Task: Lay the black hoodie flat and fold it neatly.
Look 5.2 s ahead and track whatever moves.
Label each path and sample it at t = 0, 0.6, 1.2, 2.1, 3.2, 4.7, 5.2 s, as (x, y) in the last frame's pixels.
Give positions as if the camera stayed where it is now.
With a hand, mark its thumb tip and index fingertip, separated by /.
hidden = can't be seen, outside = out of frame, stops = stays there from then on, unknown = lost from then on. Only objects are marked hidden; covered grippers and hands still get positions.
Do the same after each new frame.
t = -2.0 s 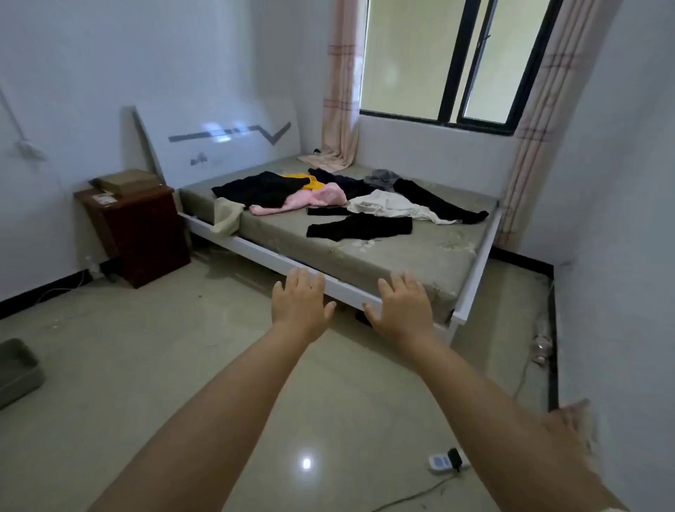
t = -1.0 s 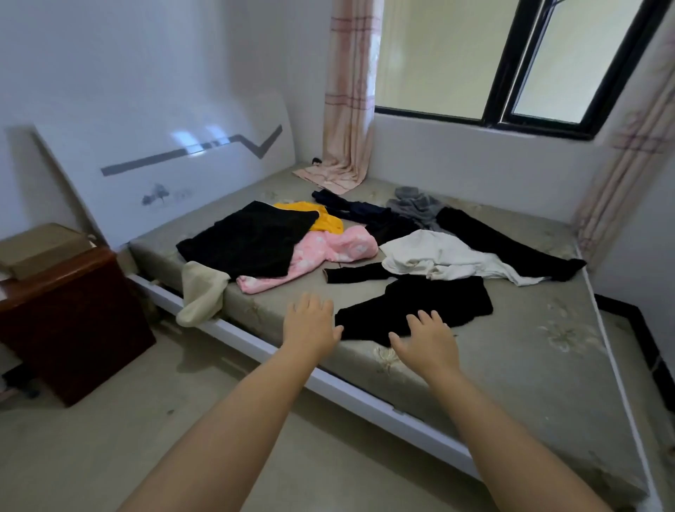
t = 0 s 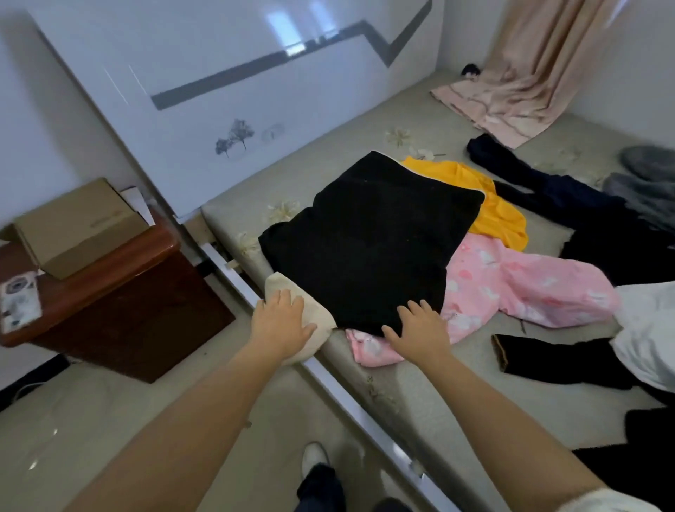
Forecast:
black hoodie with cream hood: (369, 245) (369, 245) (361, 230) (370, 163) (324, 205) (365, 243) (367, 239)
left hand: (315, 320)/(297, 302) (280, 282)/(285, 273) (268, 266)/(273, 263) outside outside (359, 168)/(354, 175) (375, 177)/(367, 174)
right hand: (384, 322)/(399, 307) (338, 341)/(341, 328) (338, 325)/(336, 312) outside outside (417, 147)/(415, 151) (413, 170)/(424, 171)

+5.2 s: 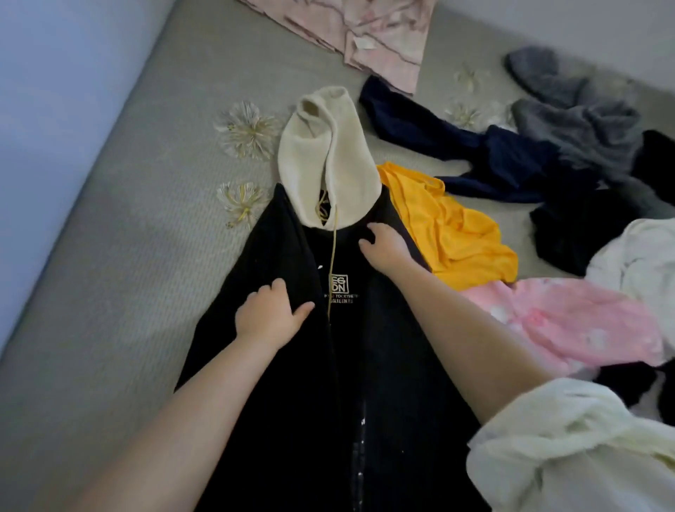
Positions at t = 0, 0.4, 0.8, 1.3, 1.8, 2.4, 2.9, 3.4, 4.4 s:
black hoodie with cream hood: (337, 385) (335, 389) (334, 392) (355, 384) (360, 380) (360, 387) (366, 446) (362, 444) (295, 462)
left hand: (310, 300)/(276, 286) (307, 374)/(306, 324) (204, 341)/(212, 308) (402, 473)/(399, 422) outside/(364, 502) outside/(357, 508) outside outside (94, 441)/(86, 449)
right hand: (359, 241)/(368, 224) (344, 396)/(383, 377) (457, 402)/(461, 401) (481, 393)/(493, 362) outside outside outside outside outside

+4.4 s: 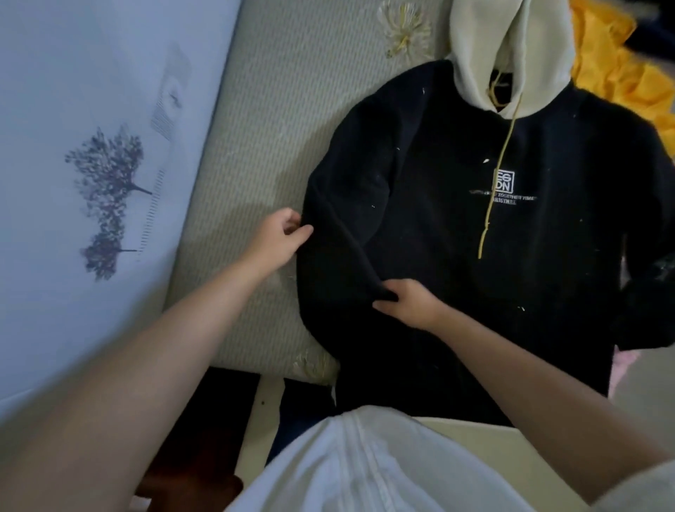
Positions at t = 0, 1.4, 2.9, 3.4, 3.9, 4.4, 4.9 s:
black hoodie with cream hood: (490, 259) (494, 241) (497, 252) (552, 257) (505, 252) (482, 251) (485, 246)
left hand: (309, 227)/(307, 230) (407, 218)/(402, 160) (544, 287)/(544, 249) (552, 259)/(541, 228) (380, 167)/(355, 152) (371, 156)/(345, 164) (353, 194)/(339, 184)
right hand: (371, 305)/(366, 299) (537, 190)/(552, 168) (662, 316)/outside outside (456, 173)/(457, 162) (544, 216)/(542, 188) (569, 217)/(567, 187)

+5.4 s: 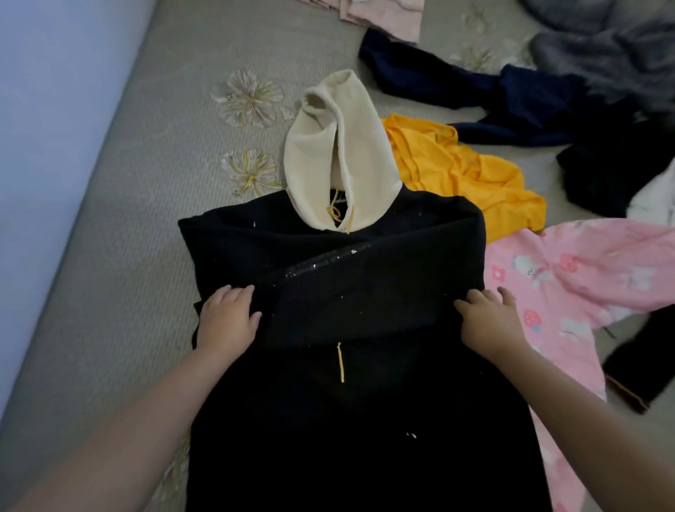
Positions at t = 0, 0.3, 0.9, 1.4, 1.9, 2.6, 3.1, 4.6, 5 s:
black hoodie with cream hood: (353, 364) (348, 364) (348, 341) (351, 345) (356, 323) (354, 308) (355, 358) (351, 380) (351, 380)
left hand: (259, 308)/(246, 280) (236, 285)/(232, 287) (272, 241)/(267, 230) (315, 269)/(294, 252) (284, 228)/(262, 207) (285, 231)/(262, 208) (265, 198)/(286, 219) outside outside
right hand: (460, 319)/(451, 294) (445, 241)/(435, 217) (447, 230)/(450, 207) (393, 253)/(403, 241) (369, 128)/(376, 122) (342, 123)/(344, 133) (403, 281)/(390, 267) outside outside

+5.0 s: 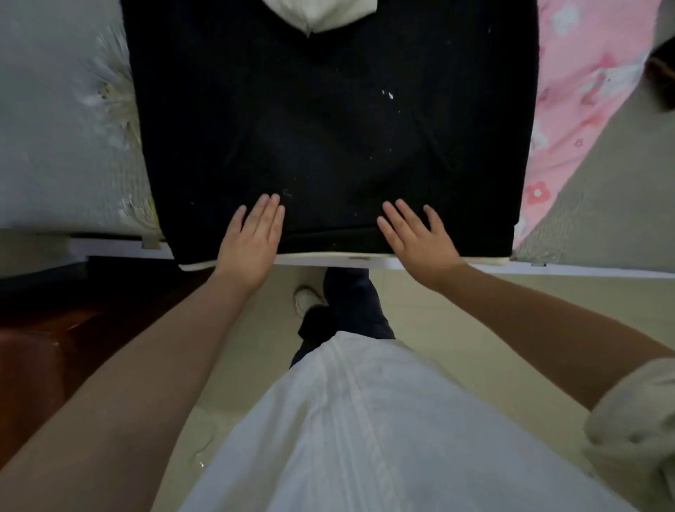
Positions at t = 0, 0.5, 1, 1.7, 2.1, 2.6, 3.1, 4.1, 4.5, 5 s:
black hoodie with cream hood: (337, 90) (333, 76) (327, 45) (340, 19) (342, 37) (345, 44) (336, 40) (341, 98) (336, 91) (339, 105)
left hand: (262, 242)/(279, 199) (287, 257)/(269, 203) (256, 235)/(267, 194) (218, 208)/(217, 194) (213, 191)/(221, 180) (210, 244)/(227, 208) (259, 236)/(267, 195) (99, 58)/(121, 60) outside outside
right hand: (408, 243)/(378, 209) (403, 228)/(399, 197) (411, 235)/(425, 225) (426, 171)/(428, 159) (355, 255)/(359, 198) (436, 237)/(420, 208) (424, 215)/(401, 190) (477, 24)/(473, 18) outside outside

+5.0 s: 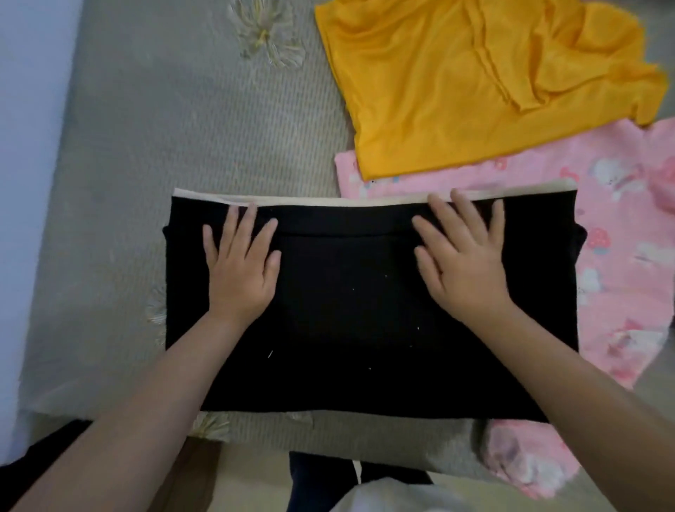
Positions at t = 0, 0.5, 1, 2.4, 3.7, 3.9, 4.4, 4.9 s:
black hoodie with cream hood: (369, 306) (364, 305) (357, 308) (604, 343) (609, 364) (618, 360) outside outside
left hand: (276, 248)/(267, 222) (258, 255)/(235, 223) (265, 268)/(234, 233) (441, 355)/(465, 324) (492, 335)/(548, 313) (506, 324)/(559, 309) (583, 343)/(584, 338) outside
right hand: (422, 239)/(421, 219) (463, 240)/(479, 210) (485, 259)/(499, 232) outside (529, 440)/(584, 418) (549, 441)/(584, 414) (638, 487)/(664, 445) outside

